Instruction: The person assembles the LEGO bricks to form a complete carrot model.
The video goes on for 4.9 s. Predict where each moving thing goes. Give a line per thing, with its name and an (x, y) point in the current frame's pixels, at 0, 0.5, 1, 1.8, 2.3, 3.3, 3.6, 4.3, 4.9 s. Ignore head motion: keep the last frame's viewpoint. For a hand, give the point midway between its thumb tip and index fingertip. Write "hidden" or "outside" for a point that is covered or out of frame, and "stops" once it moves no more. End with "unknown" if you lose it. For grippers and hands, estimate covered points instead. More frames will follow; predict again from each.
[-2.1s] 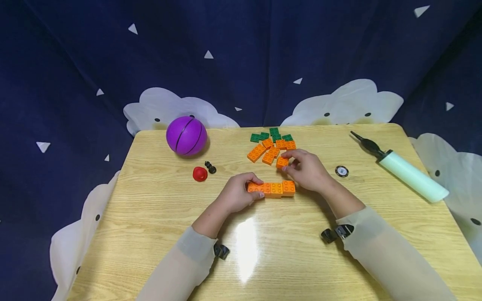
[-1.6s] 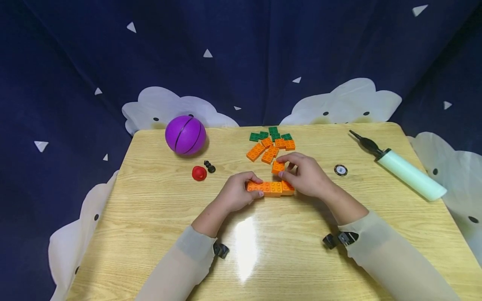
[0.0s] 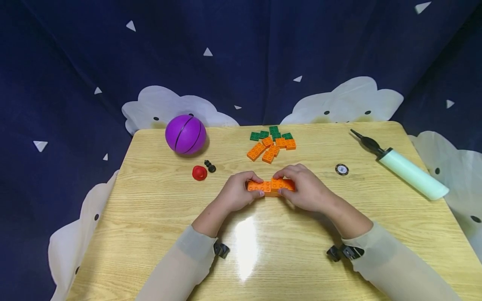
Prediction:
right hand: (279, 185) (279, 185) (278, 186) (278, 183) (278, 169) (288, 151) (290, 148) (292, 145) (289, 149)

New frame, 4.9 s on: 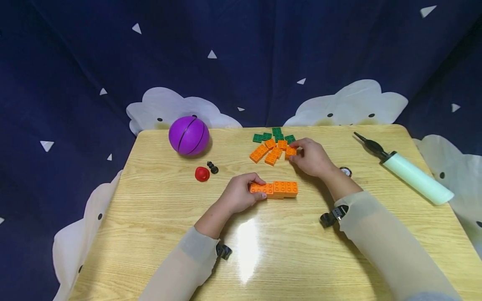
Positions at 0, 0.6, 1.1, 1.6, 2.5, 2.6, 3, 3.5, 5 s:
small orange LEGO brick: (291, 153) (278, 163) (271, 175) (268, 182) (267, 186) stops
right hand: (292, 151) (279, 163) (272, 175) (269, 183) (269, 187) (269, 187) (269, 188) (269, 188) (274, 160)

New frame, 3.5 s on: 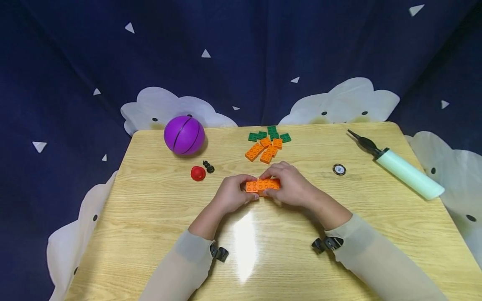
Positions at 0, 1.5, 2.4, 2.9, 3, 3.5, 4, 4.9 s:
small orange LEGO brick: (266, 158) (266, 158) (270, 163) (270, 164) (267, 164) (259, 168) (252, 173) (249, 182)
right hand: (264, 186) (269, 158) (274, 166) (272, 165) (271, 165) (263, 169) (255, 174) (252, 182)

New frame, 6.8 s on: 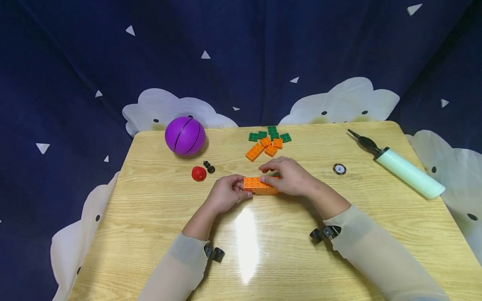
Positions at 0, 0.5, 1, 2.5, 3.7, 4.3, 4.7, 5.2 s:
small orange LEGO brick: (270, 150) (270, 150) (270, 151) (277, 161) (281, 170) (281, 178) stops
right hand: (263, 174) (268, 164) (273, 156) (277, 159) (280, 168) (280, 178) stops

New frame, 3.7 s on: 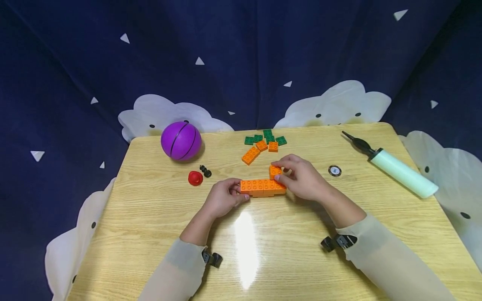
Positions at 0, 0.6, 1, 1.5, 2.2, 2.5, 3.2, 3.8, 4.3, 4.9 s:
small orange LEGO brick: (276, 172) (276, 180) stops
right hand: (275, 170) (275, 180) (275, 180) (276, 181) (275, 181) (275, 182) (274, 179) (277, 162) (278, 153) (276, 149)

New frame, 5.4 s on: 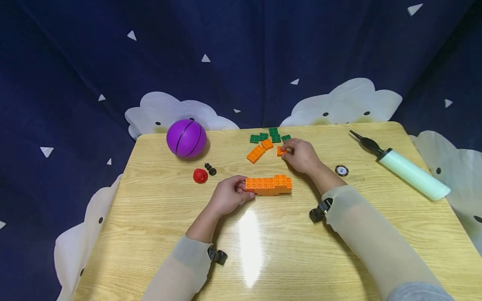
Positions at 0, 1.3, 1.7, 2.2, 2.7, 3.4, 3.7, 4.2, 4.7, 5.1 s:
small orange LEGO brick: (281, 151) (277, 159) (272, 162) (268, 168) (267, 175) (269, 180) stops
right hand: (284, 153) (281, 159) (275, 161) (270, 167) (269, 174) (270, 179) stops

